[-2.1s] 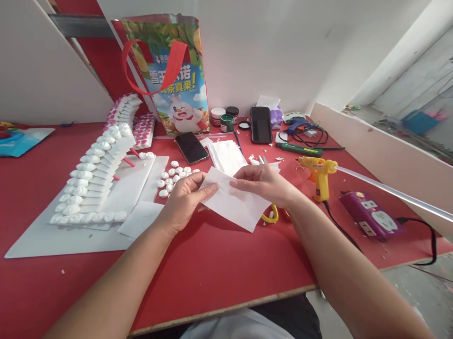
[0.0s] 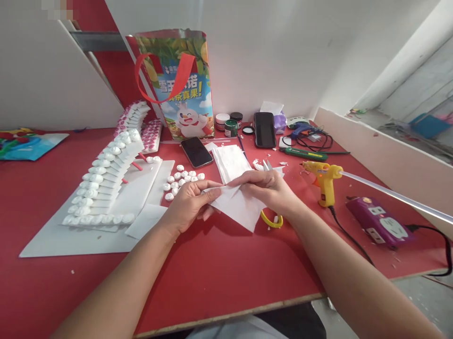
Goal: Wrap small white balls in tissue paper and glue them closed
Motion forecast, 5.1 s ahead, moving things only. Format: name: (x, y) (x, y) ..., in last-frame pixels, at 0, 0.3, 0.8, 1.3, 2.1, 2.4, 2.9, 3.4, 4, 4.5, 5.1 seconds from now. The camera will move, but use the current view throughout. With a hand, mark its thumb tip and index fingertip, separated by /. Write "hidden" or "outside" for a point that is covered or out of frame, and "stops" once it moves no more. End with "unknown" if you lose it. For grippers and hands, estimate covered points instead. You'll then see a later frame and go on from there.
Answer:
white tissue paper sheet: (237, 203) (236, 209) (236, 211) (238, 205) (241, 213) (238, 206) (236, 201) (246, 217) (227, 200) (244, 204) (229, 202)
left hand: (223, 190)/(224, 192) (224, 195)/(225, 200) (224, 193)/(225, 197) (211, 192)/(217, 193) (227, 197)/(229, 193) (223, 192)/(224, 190) (216, 188)/(217, 187) (223, 202)/(227, 202) (231, 198)/(221, 198) (222, 198)/(229, 202) (228, 196)/(223, 209)
right hand: (241, 188)/(230, 187) (245, 171)/(254, 178) (224, 199)/(231, 199) (238, 193)/(232, 192) (230, 200)/(229, 199) (234, 196)/(225, 195) (243, 190)/(228, 187) (231, 186)/(226, 204) (221, 200)/(234, 211) (227, 195)/(236, 203) (234, 201)/(242, 210)

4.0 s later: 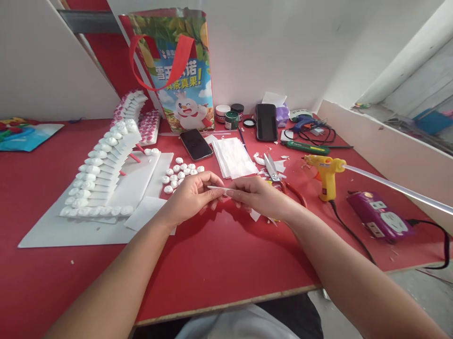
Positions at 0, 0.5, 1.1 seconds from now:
white tissue paper sheet: (228, 192) (245, 196) (230, 194)
left hand: (232, 190)/(222, 190) (223, 189)/(230, 193) (229, 187)/(223, 201)
right hand: (222, 192)/(235, 203) (229, 186)/(237, 195) (235, 193)/(243, 202)

